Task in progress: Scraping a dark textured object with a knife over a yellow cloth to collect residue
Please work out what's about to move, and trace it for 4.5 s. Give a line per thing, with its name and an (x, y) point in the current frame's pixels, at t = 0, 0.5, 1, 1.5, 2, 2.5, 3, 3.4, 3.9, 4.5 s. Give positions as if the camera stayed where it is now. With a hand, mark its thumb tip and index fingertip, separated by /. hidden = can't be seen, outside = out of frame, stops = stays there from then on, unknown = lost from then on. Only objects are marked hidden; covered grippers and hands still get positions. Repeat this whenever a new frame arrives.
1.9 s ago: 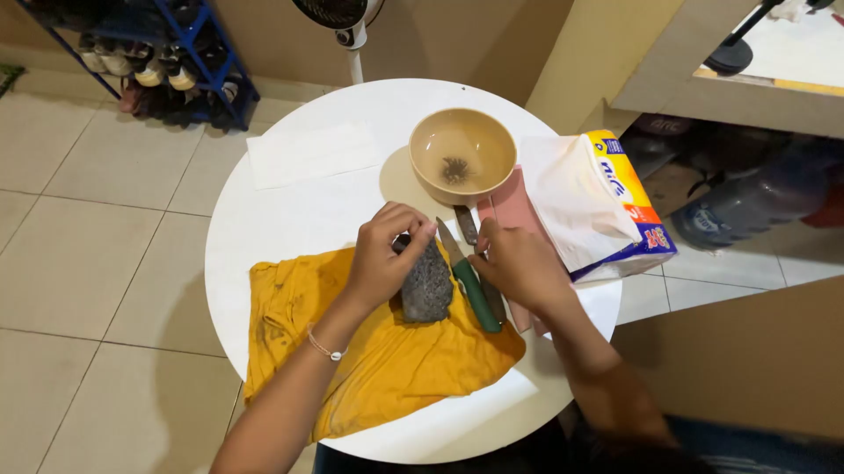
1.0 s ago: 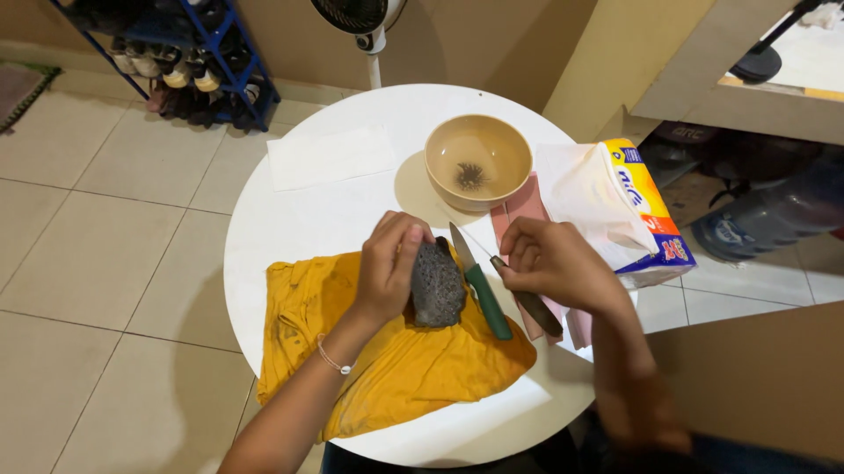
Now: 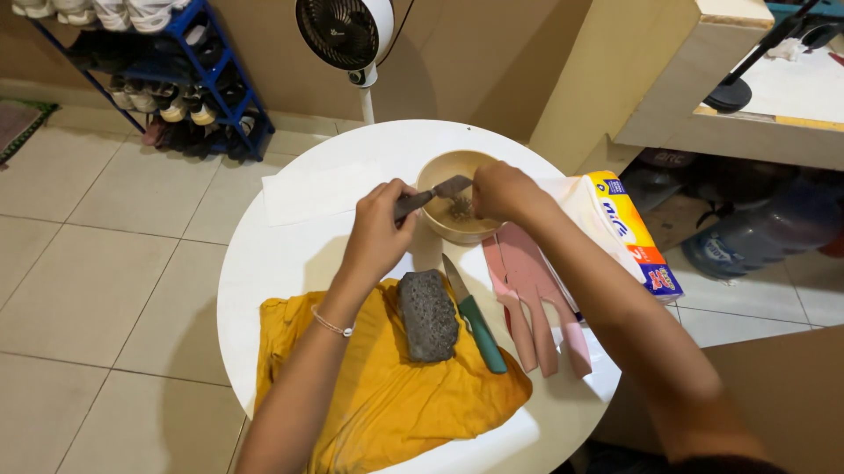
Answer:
left hand: (416, 215)/(415, 197) (420, 216)/(418, 198) (425, 219)/(426, 201) (421, 214)/(420, 197) (412, 210)/(405, 193) (420, 212)/(412, 196) (422, 213)/(414, 194) (424, 216)/(420, 199) (418, 210)/(408, 195) (414, 198)/(397, 210)
right hand: (478, 217)/(480, 204) (460, 196)/(460, 194) (468, 172)/(456, 162) (463, 188)/(462, 174) (462, 225)/(466, 211) (464, 167)/(450, 155) (462, 220)/(463, 212) (461, 176)/(450, 165) (467, 218)/(470, 206) (459, 181)/(449, 170)

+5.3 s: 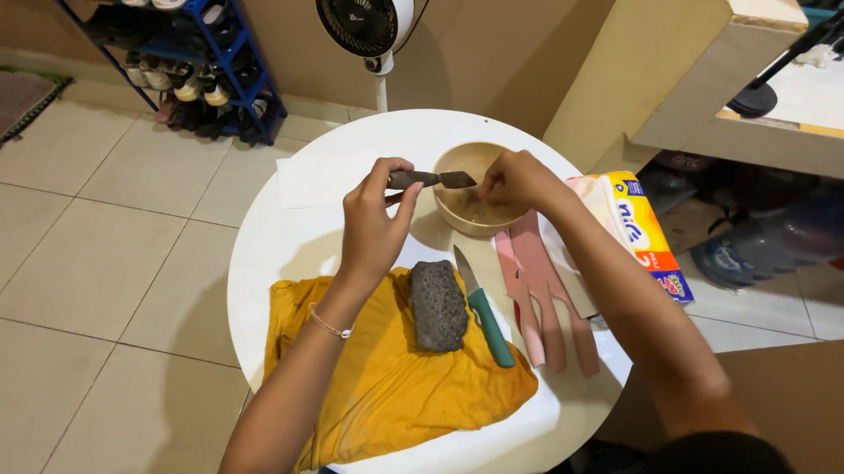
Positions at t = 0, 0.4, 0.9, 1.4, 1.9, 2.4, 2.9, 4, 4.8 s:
dark-handled knife with rusty blade: (431, 179) (419, 189) (413, 200) (408, 198) (411, 196) (414, 195) (413, 194) (406, 196) (405, 194)
left hand: (417, 184)/(409, 169) (396, 197)/(389, 184) (385, 207)/(377, 195) (379, 209)/(370, 196) (387, 214)/(376, 202) (392, 214)/(383, 201) (388, 214)/(378, 201) (384, 215)/(374, 201) (381, 215)/(371, 202)
right hand: (491, 202)/(486, 197) (481, 195)/(479, 187) (443, 294)/(426, 293) (486, 204)/(479, 195) (486, 191)/(484, 182) (447, 260)/(434, 255) (451, 274)/(427, 276) (438, 313)/(425, 313) (430, 265)/(415, 259)

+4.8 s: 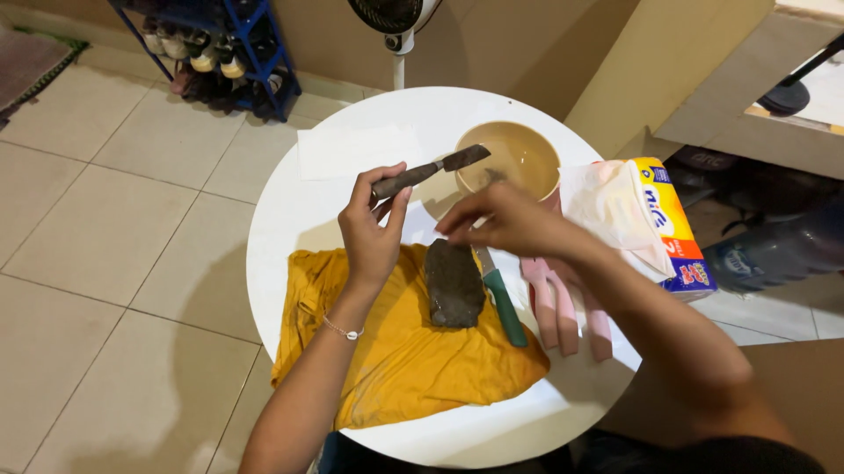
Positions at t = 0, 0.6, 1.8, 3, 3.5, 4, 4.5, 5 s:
dark-handled knife with rusty blade: (433, 169) (427, 171) (454, 214) (488, 252) (495, 255) stops
left hand: (407, 188)/(398, 175) (400, 187)/(391, 173) (452, 255)/(416, 251) (413, 216)/(419, 224) (431, 249)/(424, 229) (430, 237)/(423, 226) (436, 242)/(431, 226) (426, 227)/(425, 223)
right hand: (452, 242)/(438, 235) (505, 184)/(508, 175) (461, 224)/(448, 218) (497, 256)/(492, 248) (503, 262)/(499, 253) stops

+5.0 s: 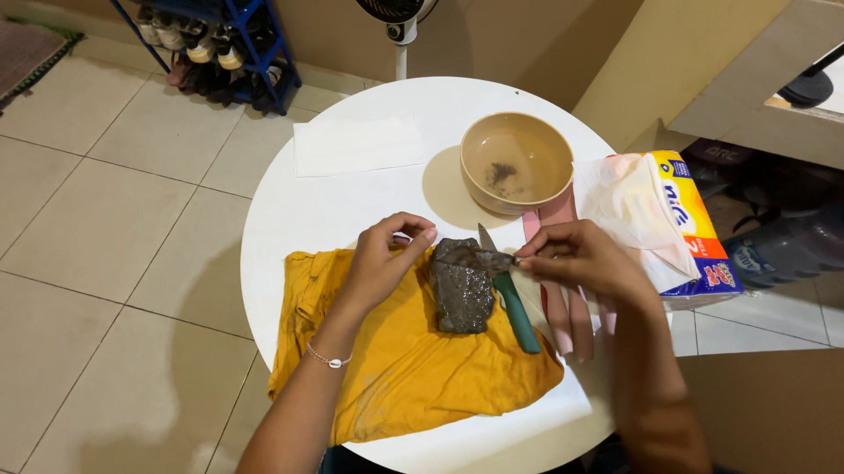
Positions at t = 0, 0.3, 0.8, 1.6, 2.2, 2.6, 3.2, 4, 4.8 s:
left hand: (435, 234)/(433, 228) (437, 235)/(435, 231) (437, 238)/(435, 232) (436, 237)/(435, 231) (433, 238)/(432, 230) (432, 236)/(431, 228) (434, 239)/(433, 232) (436, 236)/(434, 231) (421, 253)/(448, 248)
right hand: (521, 269)/(516, 257) (506, 270)/(501, 255) (515, 270)/(510, 257) (510, 269)/(505, 256) (524, 271)/(520, 259) (525, 273)/(519, 260) (506, 267)/(500, 254) (506, 270)/(501, 256) (504, 279)/(506, 259)

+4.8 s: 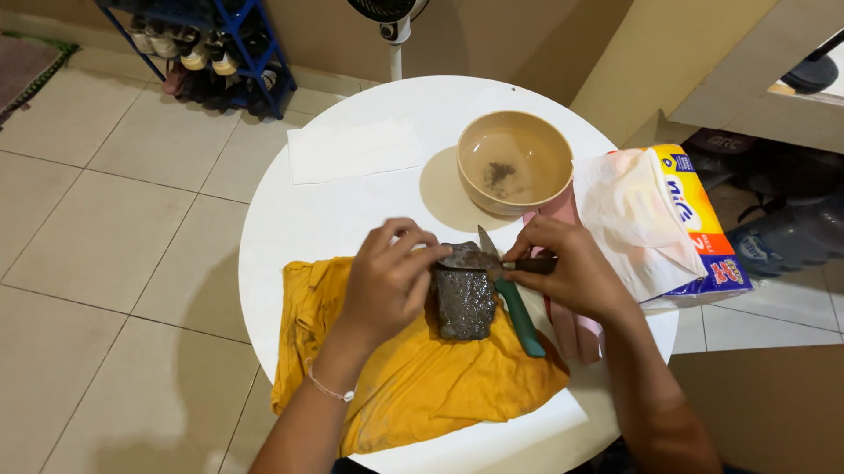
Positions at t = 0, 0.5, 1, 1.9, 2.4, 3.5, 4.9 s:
dark-handled knife with rusty blade: (501, 265) (513, 269) (518, 271) (515, 273) (515, 271) (509, 282) (509, 287)
left hand: (420, 260)/(447, 254) (457, 290)/(478, 275) (459, 289)/(479, 272) (449, 289)/(473, 276) (448, 287)/(473, 271) (447, 289)/(463, 283) (444, 288)/(465, 288)
right hand: (506, 282)/(507, 262) (529, 285)/(529, 269) (528, 290)/(529, 271) (524, 291)/(526, 272) (521, 289)/(525, 269) (518, 295)/(517, 279) (518, 303)/(516, 284)

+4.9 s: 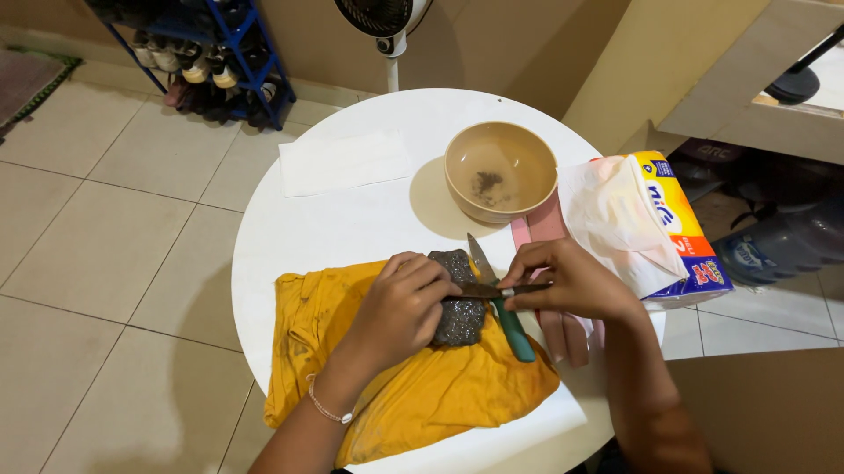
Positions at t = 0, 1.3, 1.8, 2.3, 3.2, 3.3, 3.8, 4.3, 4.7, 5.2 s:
dark-handled knife with rusty blade: (500, 292) (501, 273) (499, 272) (499, 272) (497, 269) (491, 267) (488, 263) (479, 266) (484, 285) (486, 283)
left hand: (436, 294)/(456, 294) (423, 292)/(455, 274) (420, 288)/(451, 270) (417, 288)/(450, 272) (422, 283)/(448, 269) (416, 277)/(443, 266) (411, 274)/(444, 249) (389, 259)/(418, 241) (422, 280)/(447, 264) (422, 281)/(446, 264)
right hand: (509, 308)/(507, 290) (507, 281)/(506, 277) (505, 279)/(503, 272) (508, 278)/(506, 271) (507, 277)/(504, 270) (499, 277)/(497, 267) (495, 275)/(492, 261) (489, 285)/(486, 261) (495, 296)/(492, 286) (493, 292)/(490, 285)

